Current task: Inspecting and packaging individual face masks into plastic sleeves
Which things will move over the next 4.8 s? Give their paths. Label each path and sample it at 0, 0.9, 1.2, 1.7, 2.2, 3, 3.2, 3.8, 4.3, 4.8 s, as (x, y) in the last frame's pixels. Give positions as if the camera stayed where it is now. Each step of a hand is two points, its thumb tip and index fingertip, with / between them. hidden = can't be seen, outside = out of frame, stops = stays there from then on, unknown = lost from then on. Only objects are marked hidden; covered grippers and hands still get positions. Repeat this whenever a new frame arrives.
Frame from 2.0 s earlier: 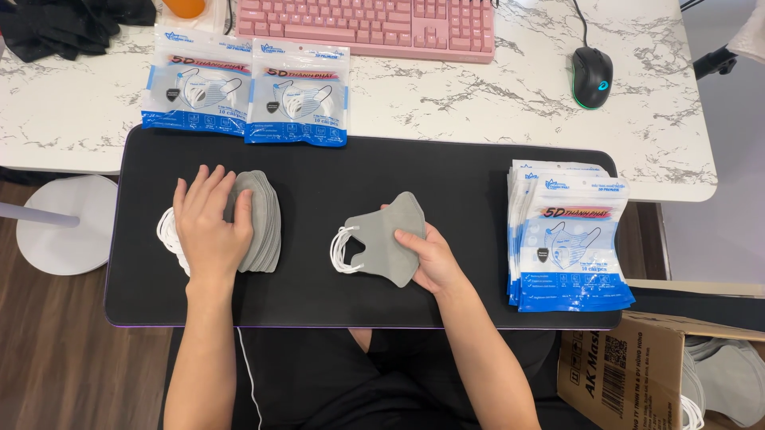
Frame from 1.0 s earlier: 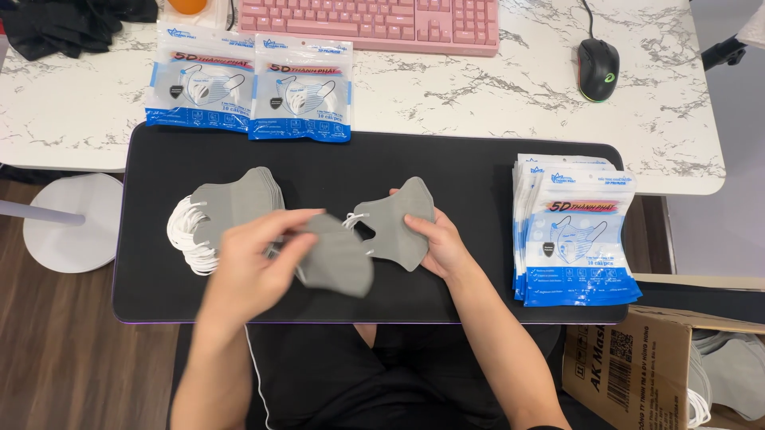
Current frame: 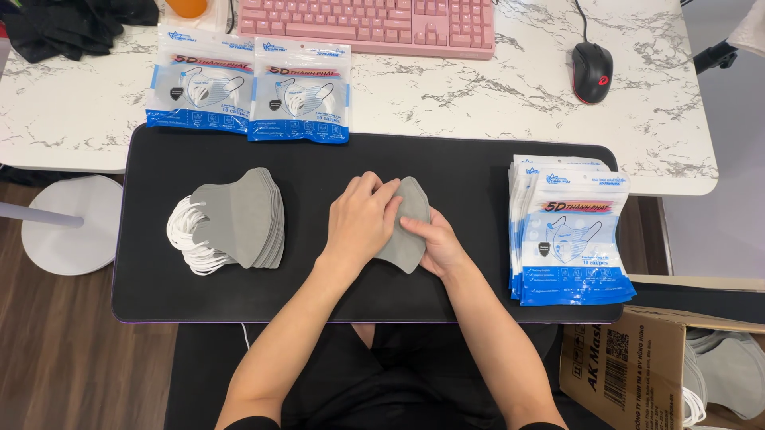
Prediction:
grey face mask: (235, 216) (235, 216) (235, 216) (243, 216) (332, 243) (408, 226) (408, 225) hidden hidden hidden
left hand: (398, 197)/(396, 186) (232, 186)/(238, 175) (239, 184)/(241, 174) (237, 184)/(232, 180) (319, 212)/(316, 199) (402, 195)/(394, 188) (402, 200)/(396, 186) (219, 188)/(218, 170) (240, 188)/(238, 175) (243, 189)/(235, 187)

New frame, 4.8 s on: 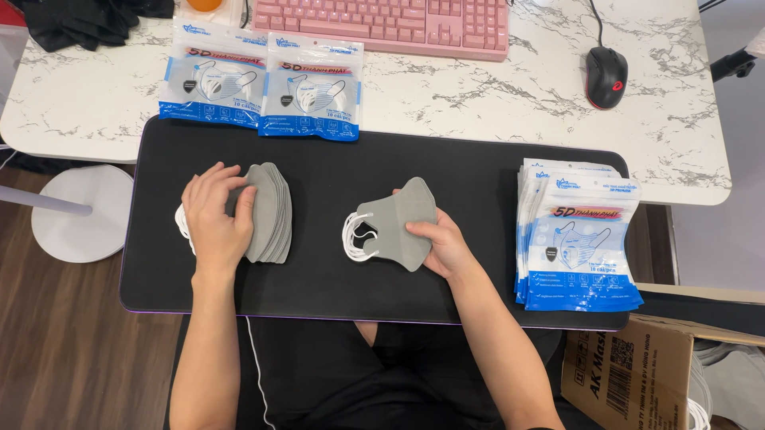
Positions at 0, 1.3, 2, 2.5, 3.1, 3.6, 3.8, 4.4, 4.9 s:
grey face mask: (255, 213) (409, 227) (408, 233) hidden hidden hidden hidden hidden hidden
grey face mask: hidden (251, 215) (251, 215) (251, 215) (251, 215) (256, 214) (247, 205) (352, 235) (413, 225)
left hand: (255, 185)/(247, 182) (395, 205)/(399, 191) (394, 210)/(393, 192) (245, 179)/(241, 162) (255, 185)/(252, 171) (257, 181)/(252, 170) (245, 174)/(236, 168) (331, 211)/(328, 190) (401, 202)/(401, 190)
right hand: (405, 225)/(399, 197) (429, 208)/(410, 204) (404, 226)/(401, 203) (404, 226)/(398, 196) (403, 225)/(397, 197) (403, 228)/(397, 194) (403, 226)/(396, 193) (404, 224)/(398, 199) (416, 220)/(407, 210)

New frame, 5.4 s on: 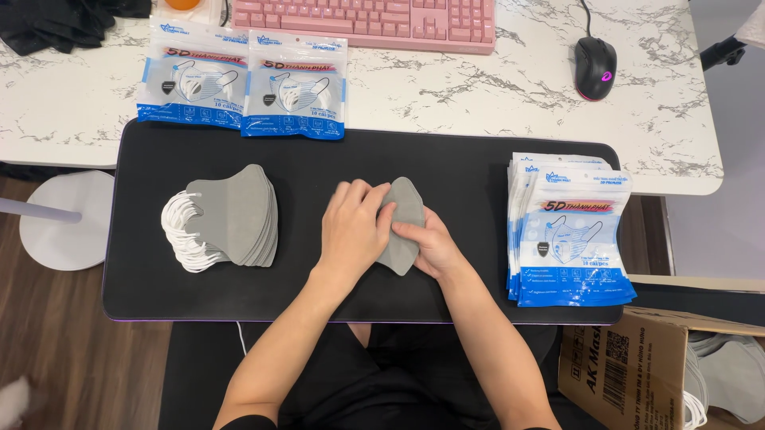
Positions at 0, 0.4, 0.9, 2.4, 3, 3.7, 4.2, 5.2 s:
bunch of grey face masks: (400, 227) (378, 221) (383, 227) (399, 227) (409, 224) (410, 234) (412, 232) (394, 211)
blue and white plastic mask sleeve: (574, 239) (574, 239) (572, 242) (334, 206) (320, 213) (349, 191) (361, 190) (389, 215)
left hand: (390, 203)/(388, 188) (496, 219)/(491, 206) (521, 221)/(507, 225) (370, 240)/(379, 209) (354, 227)/(368, 223) (378, 235)/(390, 215) (381, 240)/(393, 219) (408, 281)/(410, 274)
right hand: (392, 224)/(387, 204) (383, 222)/(382, 202) (384, 221)/(391, 204) (386, 230)/(386, 201) (414, 230)/(411, 211) (400, 233)/(407, 216) (390, 237)/(401, 231) (380, 255)/(388, 231)

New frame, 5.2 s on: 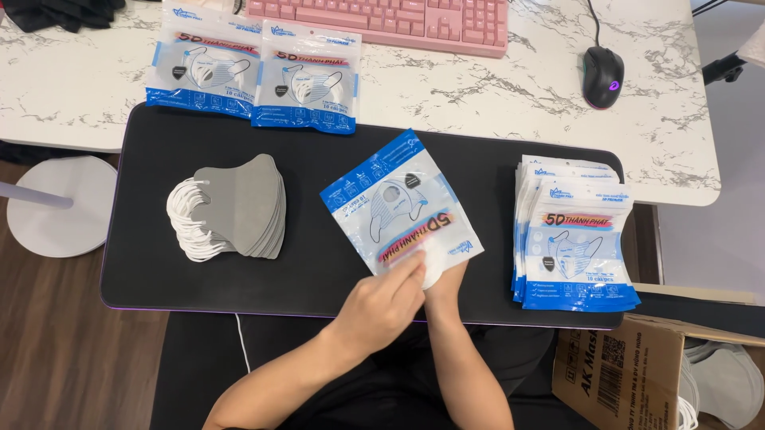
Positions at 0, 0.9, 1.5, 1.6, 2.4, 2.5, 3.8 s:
blue and white plastic mask sleeve: (402, 213) (403, 225) (410, 236) (398, 249) (393, 241) (392, 245) (385, 251)
left hand: (419, 278)/(421, 271) (423, 279)/(424, 282) (362, 240)/(364, 233) (353, 233)/(354, 225) (339, 224)/(340, 227) (345, 228)/(347, 232) (361, 237)/(367, 241)
right hand: (389, 253)/(396, 229) (395, 247)/(395, 223) (427, 256)/(439, 235) (438, 249)/(438, 240) (438, 247)/(439, 227) (435, 245)/(435, 238) (398, 241)/(403, 241)

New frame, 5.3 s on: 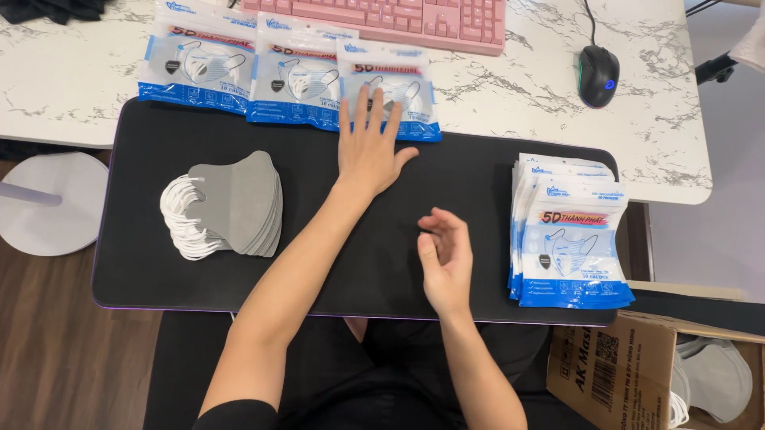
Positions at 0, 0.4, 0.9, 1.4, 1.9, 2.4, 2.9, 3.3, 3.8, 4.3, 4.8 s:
grey face mask: (232, 202) (232, 202) (232, 202) (239, 200) (314, 243) (418, 238) (407, 239) (404, 236) (402, 232) stops
grey face mask: hidden hidden hidden hidden (253, 201) (253, 201) (253, 201) (253, 201) (253, 201) (249, 207) (333, 245)
left hand: (415, 152)/(400, 102) (407, 155)/(400, 102) (249, 196)/(222, 155) (255, 196)/(223, 164) (315, 242)/(299, 229) (424, 234)/(402, 212) (336, 210)/(312, 187) (252, 178)/(240, 163) (252, 182)/(242, 156) (238, 176)/(230, 175) (316, 207)/(317, 194)
right hand: (424, 236)/(434, 213) (415, 228)/(417, 210) (384, 231)/(375, 222) (373, 236)/(361, 228) (417, 212)/(372, 219) (458, 205)/(390, 196) (448, 204)/(391, 195) (438, 207)/(391, 198) (417, 224)/(388, 198) (416, 214)/(388, 196) (416, 211)/(386, 199)

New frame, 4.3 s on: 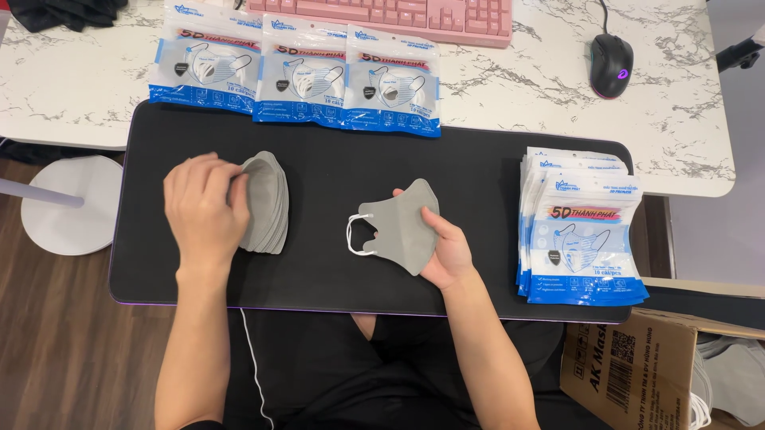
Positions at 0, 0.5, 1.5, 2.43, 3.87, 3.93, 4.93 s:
grey face mask: (251, 201) (328, 235) (406, 235) (397, 233) (401, 230) (406, 229) hidden
grey face mask: hidden (242, 199) (242, 199) (242, 199) (322, 240) (347, 247) (405, 234)
left hand: (245, 172)/(237, 172) (320, 202)/(321, 189) (398, 205)/(399, 199) (388, 418)/(374, 413) (297, 220)/(303, 210) (328, 220)/(332, 209) (391, 209)/(393, 201)
right hand: (421, 208)/(393, 191) (422, 205)/(392, 193) (410, 224)/(397, 209) (403, 231)/(395, 202) (404, 229)/(394, 200) (404, 229)/(394, 203) (403, 230)/(397, 215)

